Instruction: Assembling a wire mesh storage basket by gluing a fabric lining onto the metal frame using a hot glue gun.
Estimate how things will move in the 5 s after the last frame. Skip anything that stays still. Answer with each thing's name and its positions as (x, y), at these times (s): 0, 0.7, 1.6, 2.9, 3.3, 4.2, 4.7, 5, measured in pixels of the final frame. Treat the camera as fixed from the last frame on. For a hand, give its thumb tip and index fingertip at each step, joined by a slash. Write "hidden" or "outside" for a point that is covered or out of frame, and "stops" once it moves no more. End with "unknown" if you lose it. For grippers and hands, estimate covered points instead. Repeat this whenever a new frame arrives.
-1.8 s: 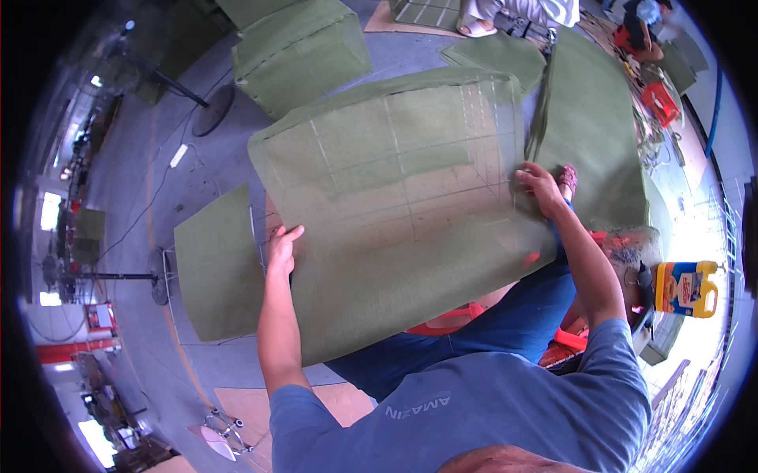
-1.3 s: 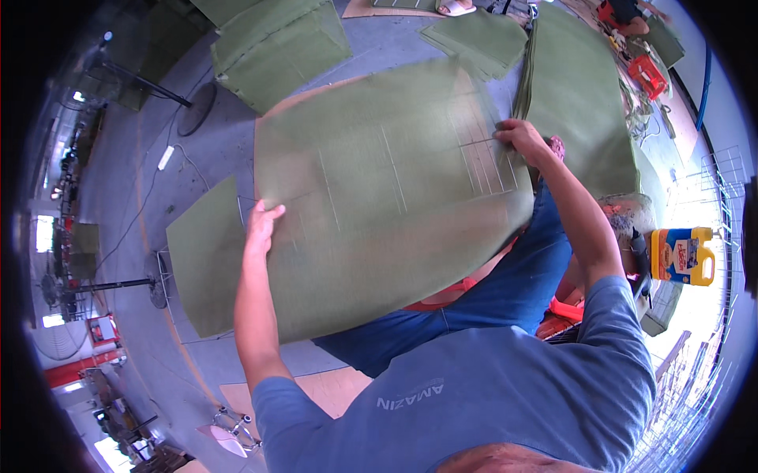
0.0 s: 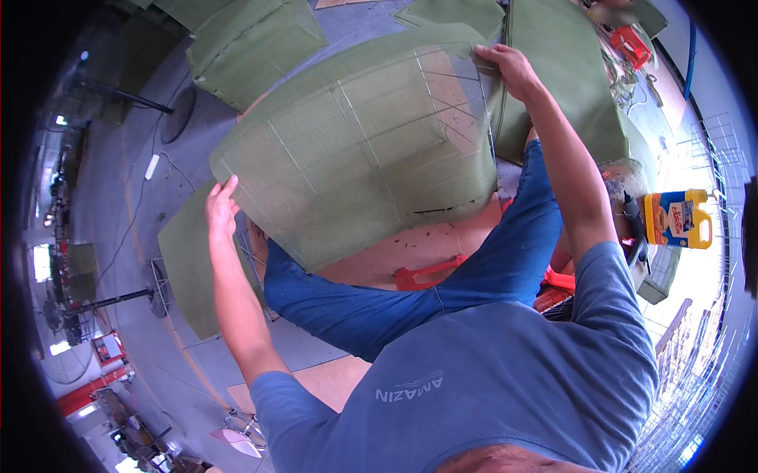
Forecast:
black and gray hot glue gun: (635, 227) (635, 227) (629, 221) (332, 240) (331, 239) (384, 225) (420, 214) (445, 207)
left hand: (237, 183)/(232, 183) (278, 219)/(277, 220) (343, 191)/(330, 178) (313, 258)/(322, 250) (314, 256)/(323, 250) (359, 237)/(369, 233) (389, 225)/(401, 222) (409, 219)/(421, 216)
right hand: (475, 53)/(476, 62) (491, 122)/(492, 130) (629, 217)/(642, 220) (357, 272)/(347, 259) (357, 269)/(348, 260) (406, 263)/(395, 251) (438, 256)/(427, 240) (458, 250)/(451, 236)

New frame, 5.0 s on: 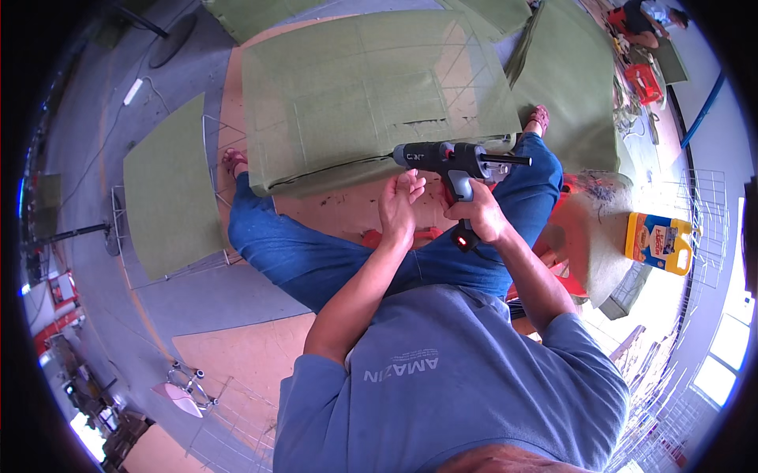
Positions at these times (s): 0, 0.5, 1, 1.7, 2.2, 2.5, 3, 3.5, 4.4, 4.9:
black and gray hot glue gun: (449, 166) (469, 169) (487, 169) (531, 169) (546, 167) (549, 167) (619, 194) (618, 228) (620, 240) (620, 240)
left hand: (401, 174)/(412, 175) (422, 172)/(432, 175) (438, 168)/(448, 173) (487, 163)/(495, 170) (503, 163)/(509, 168) (506, 162)/(511, 168) (494, 184)/(499, 186) (254, 154)/(245, 153) (241, 175)/(237, 176) (274, 190)/(257, 193)
right hand: (450, 215)/(444, 199) (467, 216)/(463, 201) (478, 217)/(473, 201) (515, 212)/(512, 191) (529, 207)/(528, 188) (531, 204)/(531, 187) (602, 227)/(607, 223) (620, 229)/(624, 233) (510, 131)/(511, 141) (510, 160)/(499, 162)

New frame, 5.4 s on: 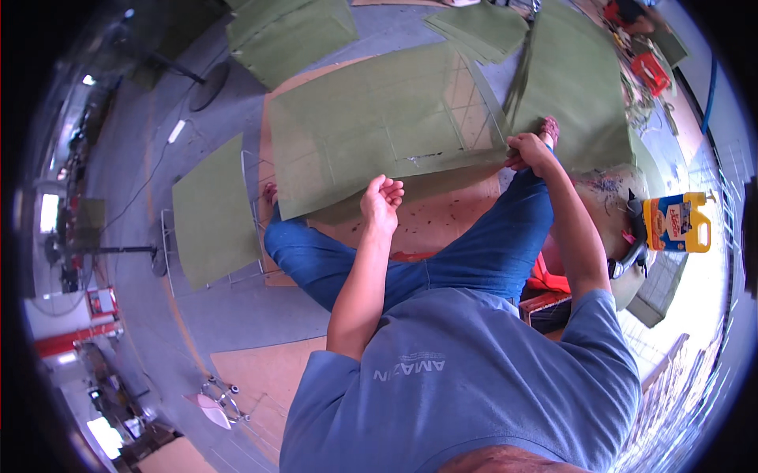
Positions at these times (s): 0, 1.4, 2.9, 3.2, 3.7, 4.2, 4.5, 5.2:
wire basket with green fabric lining: (381, 128) (391, 120) (390, 133) (389, 127) (393, 119) (377, 123) (365, 123) (361, 136)
left hand: (386, 171)/(395, 179) (366, 169)/(376, 186) (410, 188)/(418, 195) (419, 180)/(431, 184) (448, 169)/(443, 138) (444, 163)/(440, 137) (374, 167)/(357, 135) (349, 201)/(334, 173)
right hand: (518, 142)/(514, 152) (511, 131)/(512, 144) (451, 143)/(459, 109) (429, 177)/(432, 133) (462, 179)/(452, 128) (477, 153)/(467, 119) (429, 173)/(417, 124) (361, 190)/(345, 172)

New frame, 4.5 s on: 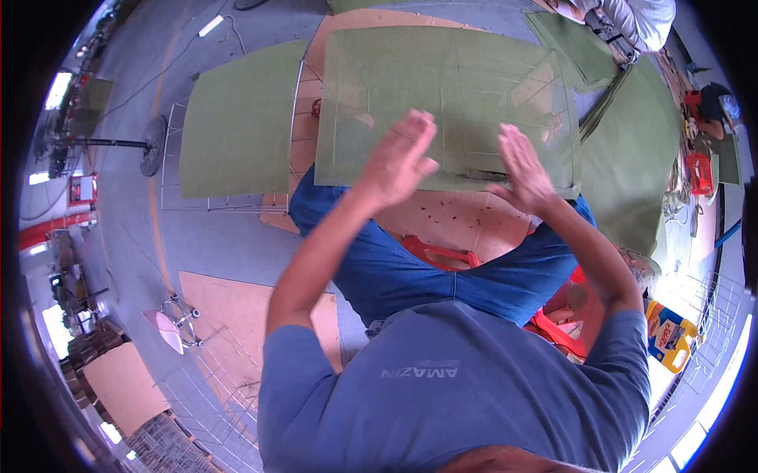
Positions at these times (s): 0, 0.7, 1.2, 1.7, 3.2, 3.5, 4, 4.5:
wire basket with green fabric lining: (448, 112) (431, 120) (432, 115) (434, 116) (450, 122) (450, 123) (461, 115) (464, 112)
left hand: (439, 166)/(432, 121) (388, 182)/(383, 147) (340, 173)/(321, 159) (349, 176)/(353, 154) (364, 172)/(354, 136) (333, 141)/(323, 137) (321, 53)/(313, 46) (324, 58)/(322, 55)
right hand: (487, 189)/(498, 136) (408, 177)/(397, 150) (397, 182)/(395, 147) (356, 175)/(351, 142) (469, 149)/(481, 119) (564, 152)/(569, 158) (608, 87)/(599, 89) (611, 93)/(606, 93)

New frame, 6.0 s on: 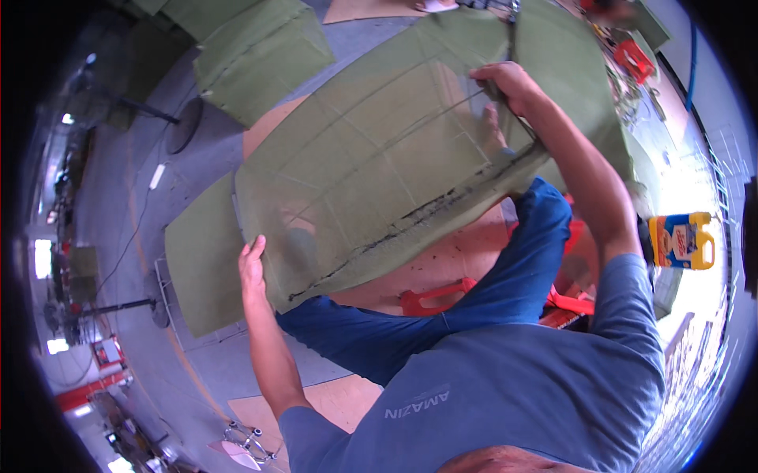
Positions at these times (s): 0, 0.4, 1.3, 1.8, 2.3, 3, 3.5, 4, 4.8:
wire basket with green fabric lining: (379, 171) (384, 129) (390, 162) (398, 198) (393, 191) (390, 177) (400, 180) (393, 176) (408, 180)
black and gray hot glue gun: (644, 239) (644, 239) (644, 239) (644, 239) (644, 239) (644, 239) (640, 241) (648, 268) (642, 241)
left hand: (260, 236)/(260, 236) (324, 231)/(293, 207) (363, 278)/(355, 279) (345, 305)/(338, 300) (361, 298)/(355, 293) (356, 304)/(350, 305) (378, 311)/(369, 305) (510, 239)/(499, 234) (500, 265)/(490, 242)
right hand: (470, 72)/(471, 80) (337, 72)/(344, 62) (520, 133)/(516, 146) (514, 246)/(507, 234) (499, 240)/(494, 232) (521, 244)/(522, 237) (645, 241)/(646, 237) (549, 211)/(552, 231) (639, 240)/(641, 254)

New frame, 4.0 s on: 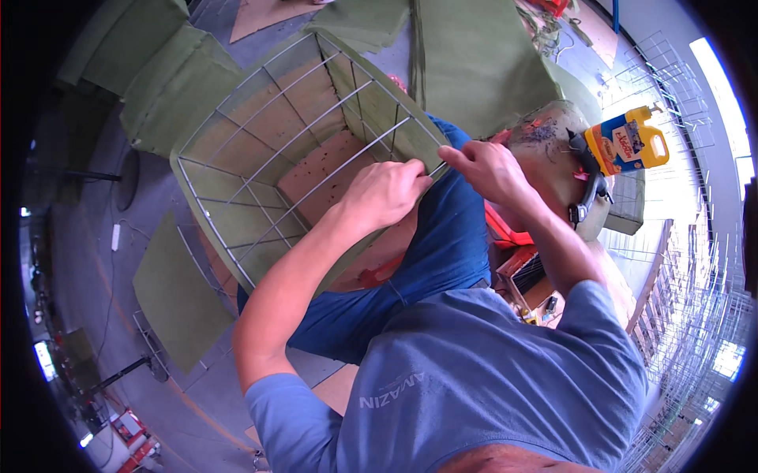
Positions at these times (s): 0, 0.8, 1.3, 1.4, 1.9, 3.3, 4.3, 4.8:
wire basket with green fabric lining: (302, 160) (315, 159) (308, 180) (307, 190) stops
black and gray hot glue gun: (589, 175) (579, 154) (590, 169) (610, 160) (355, 272) (370, 257) (454, 218) (478, 200)
left hand: (423, 183)/(413, 182) (414, 209)/(404, 192) (408, 245)/(403, 210) (405, 277)/(399, 250) (323, 316)/(312, 297) (348, 296)/(349, 295) (410, 255)/(407, 254) (434, 236)/(434, 237)
right hand: (459, 146)/(474, 166) (576, 154)/(584, 169) (595, 190)/(592, 195) (598, 185)/(595, 179) (402, 305)/(360, 275) (392, 300)/(388, 287) (465, 265)/(457, 250) (487, 250)/(469, 223)

